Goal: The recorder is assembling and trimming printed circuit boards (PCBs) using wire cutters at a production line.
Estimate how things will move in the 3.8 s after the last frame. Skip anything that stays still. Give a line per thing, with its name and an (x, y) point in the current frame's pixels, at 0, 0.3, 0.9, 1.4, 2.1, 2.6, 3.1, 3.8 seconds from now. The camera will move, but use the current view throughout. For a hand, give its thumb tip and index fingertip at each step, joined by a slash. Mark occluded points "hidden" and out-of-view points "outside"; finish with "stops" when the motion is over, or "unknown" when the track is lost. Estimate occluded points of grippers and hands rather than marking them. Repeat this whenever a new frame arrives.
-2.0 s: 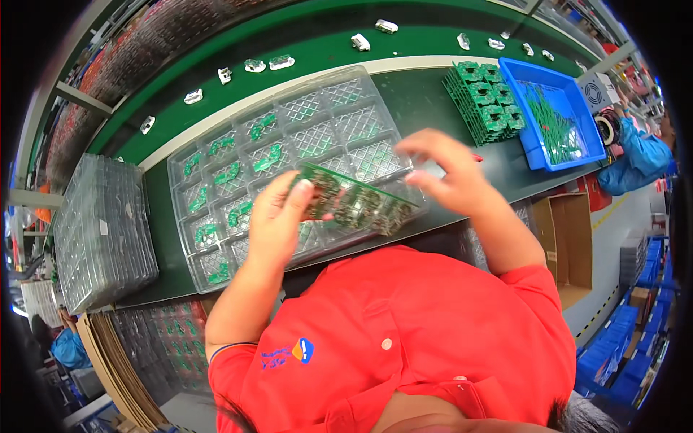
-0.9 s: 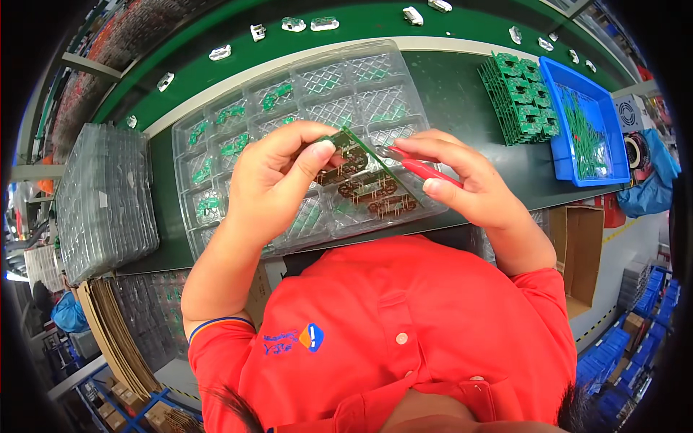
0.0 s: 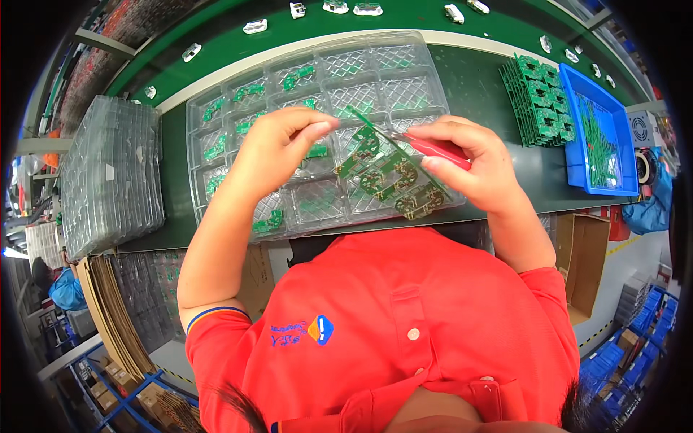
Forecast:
red-handled wire cutters: (431, 148) (428, 153) (439, 136) (464, 116) (459, 120) (467, 117) (464, 130) (452, 163)
green circuit board strip: (390, 175) (385, 146) (403, 150) (432, 135) (423, 128) (426, 120) (413, 119) (403, 166)
small green circuit board: hidden (335, 166) (321, 198) stops
small green circuit board: hidden hidden hidden (408, 73) (349, 66) stops
small green circuit board: hidden hidden hidden hidden hidden (357, 100) (364, 98) (379, 96)
left hand: (325, 132)/(329, 124) (339, 147)/(340, 148) (379, 135)/(375, 129) (400, 69)/(407, 66) (351, 57)/(353, 54) (366, 86)/(357, 88) (405, 107)/(403, 107) (409, 148)/(393, 159)
right hand: (431, 163)/(415, 134) (430, 162)/(422, 123) (440, 154)/(427, 119) (476, 118)/(441, 112) (463, 129)/(451, 109) (458, 129)/(460, 98) (458, 142)/(451, 115) (449, 165)/(452, 135)

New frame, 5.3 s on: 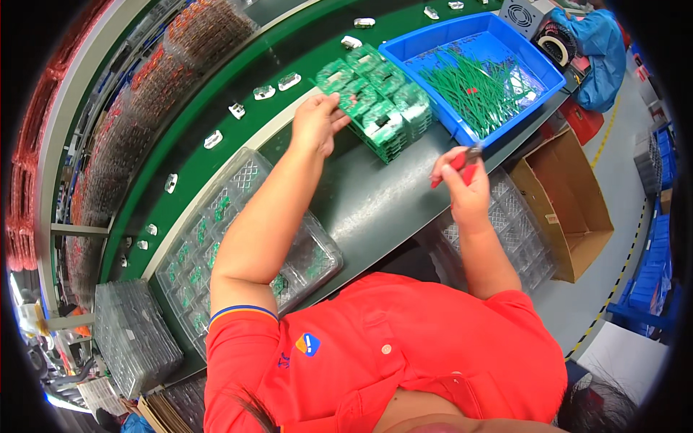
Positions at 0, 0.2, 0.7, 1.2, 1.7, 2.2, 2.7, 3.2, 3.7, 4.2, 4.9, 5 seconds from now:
red-handled wire cutters: (460, 165) (460, 147) (299, 213) (294, 217) (290, 220) (306, 209) (366, 166) (267, 258) (268, 268) (289, 271) (293, 261) (288, 255)
green circuit board panel with rails: (363, 92) (314, 127) (265, 256) (250, 265) (255, 253) (244, 267) (239, 277) (231, 289) (233, 285) (211, 282) (207, 244) (208, 245)
green circuit board half panel: hidden hidden (294, 239) (271, 251) (276, 241) (289, 230) (338, 211) stops
left hand: (333, 95)/(339, 96) (268, 140)/(280, 131) (255, 256)/(264, 238) (244, 263)/(248, 247) (250, 248)/(256, 231) (235, 251)/(252, 232) (224, 270)/(241, 250) (225, 292)/(228, 269) (227, 289)/(231, 264) (198, 280)/(200, 254) (238, 273)/(245, 252) (239, 270)/(245, 251)
right hand: (444, 169)/(447, 159) (454, 142)/(447, 136) (283, 234)/(274, 214) (261, 245)/(259, 222) (269, 234)/(265, 218) (281, 207)/(272, 199) (347, 161)/(354, 161) (281, 290)/(260, 240) (290, 291)/(249, 254) (313, 291)/(274, 257) (312, 271)/(273, 243) (312, 261)/(274, 234)

